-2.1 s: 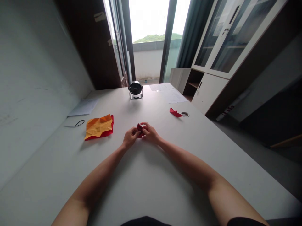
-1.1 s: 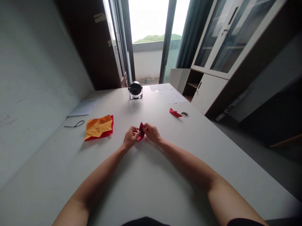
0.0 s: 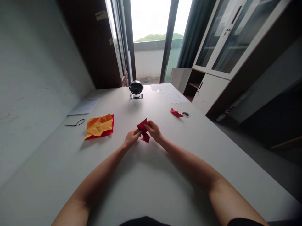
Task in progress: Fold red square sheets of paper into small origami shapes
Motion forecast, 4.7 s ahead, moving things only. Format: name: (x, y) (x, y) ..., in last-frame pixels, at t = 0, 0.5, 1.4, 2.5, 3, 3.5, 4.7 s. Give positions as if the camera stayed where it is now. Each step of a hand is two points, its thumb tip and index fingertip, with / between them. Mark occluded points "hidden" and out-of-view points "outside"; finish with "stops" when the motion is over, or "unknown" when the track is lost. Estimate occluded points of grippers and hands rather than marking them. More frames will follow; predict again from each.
red square origami paper: (143, 130) (143, 130) (139, 131) (140, 124) (140, 125) (141, 126) (140, 123)
right hand: (145, 125)/(147, 126) (151, 120)/(151, 122) (145, 127)/(141, 124) (150, 122)/(150, 119) (149, 123)/(150, 122) (149, 123)/(149, 120) (153, 120)/(154, 122)

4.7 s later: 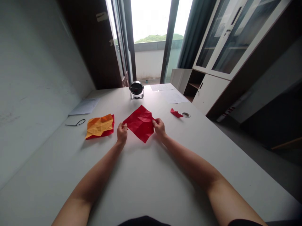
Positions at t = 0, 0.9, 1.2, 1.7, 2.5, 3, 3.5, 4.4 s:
red square origami paper: (140, 123) (117, 114) (100, 118) (102, 124) (100, 124) stops
red square origami paper: (176, 114) (176, 114) (176, 114) (176, 114) (177, 113) (140, 125) (134, 129) (139, 131)
left hand: (127, 124)/(126, 126) (104, 119)/(106, 117) (87, 124)/(88, 123) (99, 125)/(93, 119) (116, 125)/(114, 121) (131, 128)/(133, 125) (130, 130)/(131, 130) (138, 132)/(138, 134)
right hand: (153, 120)/(154, 122) (152, 120)/(152, 122) (151, 121)/(152, 123) (150, 121)/(151, 123) (179, 117)/(181, 115) (149, 126)/(147, 127) (141, 129)/(139, 131) (141, 129)/(141, 130)

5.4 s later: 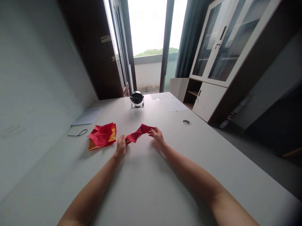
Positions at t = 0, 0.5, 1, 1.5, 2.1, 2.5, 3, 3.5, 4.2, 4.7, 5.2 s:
red square origami paper: (138, 133) (140, 136) (138, 140) (137, 141) (136, 140) (138, 144) (139, 134) (138, 136) (138, 136) (138, 138) (141, 141)
left hand: (127, 136)/(126, 138) (132, 139)/(133, 137) (137, 139)/(138, 140) (136, 138)/(137, 139) (135, 138)/(136, 138) (139, 141)/(139, 142) (132, 135)/(135, 137) (131, 135)/(134, 136) (131, 135)/(132, 134) (132, 139)/(134, 134) (139, 143)/(139, 142)
right hand: (151, 129)/(150, 130) (147, 131)/(147, 132) (144, 134)/(143, 135) (144, 134)/(142, 136) (141, 136)/(144, 137) (141, 138)/(141, 139) (147, 132)/(147, 134) (146, 132)/(148, 135) (142, 138)/(142, 139) stops

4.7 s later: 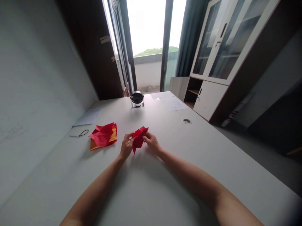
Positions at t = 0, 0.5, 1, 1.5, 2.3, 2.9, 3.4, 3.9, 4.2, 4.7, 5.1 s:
red square origami paper: (139, 138) (142, 140) (143, 139) (143, 132) (140, 135) (137, 137) (138, 141) (138, 138) (132, 134) (99, 134) (100, 134)
left hand: (133, 139)/(135, 134) (140, 143)/(140, 142) (140, 144)/(140, 143) (132, 137)/(132, 137) (124, 134)/(124, 134) (126, 134)/(123, 128) (129, 135)/(125, 129) (126, 134)/(125, 130) (122, 132)/(122, 132) (92, 138)/(87, 134) (104, 135)/(101, 129)
right hand: (143, 137)/(143, 138) (144, 136)/(144, 138) (146, 134)/(147, 137) (155, 128)/(157, 130) (156, 129)/(157, 130) (152, 131)/(153, 131) (148, 133)/(146, 131) (148, 134)/(146, 133) (148, 133)/(146, 132) (146, 134)/(145, 135) (146, 135)/(144, 135)

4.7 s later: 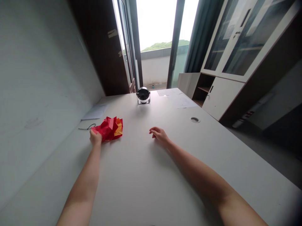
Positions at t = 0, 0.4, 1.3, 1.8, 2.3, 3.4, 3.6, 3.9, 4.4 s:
left hand: (99, 132)/(95, 128) (110, 129)/(108, 124) (125, 130)/(125, 126) (140, 143)/(139, 133) (143, 139)/(142, 130) (139, 136)/(138, 139) (141, 136)/(139, 139) (142, 137)/(141, 138) (146, 143)/(145, 133)
right hand: (151, 131)/(150, 131) (151, 131)/(150, 132) (151, 132)/(149, 133) (147, 139)/(148, 130) (149, 137)/(148, 130) (150, 136)/(153, 139) (150, 137)/(152, 139) (150, 138)/(149, 136) (148, 143)/(147, 133)

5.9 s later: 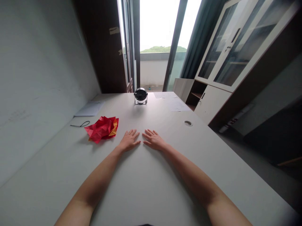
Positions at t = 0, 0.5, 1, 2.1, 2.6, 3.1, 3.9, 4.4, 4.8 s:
red square origami paper: (101, 129) (101, 129) (100, 127) (144, 136) stops
left hand: (140, 142)/(140, 133) (125, 128)/(126, 127) (115, 128)/(113, 122) (141, 141)/(144, 140) (139, 141)/(138, 132) (137, 139)/(137, 133) (135, 136)/(137, 135) (133, 136)/(135, 135) (132, 132)/(133, 131)
right hand: (144, 143)/(142, 134) (145, 142)/(143, 135) (146, 141)/(143, 135) (146, 139)/(145, 132) (144, 141)/(143, 132) (145, 139)/(145, 133) (147, 138)/(146, 136) (149, 136)/(148, 136) (150, 133)/(149, 134)

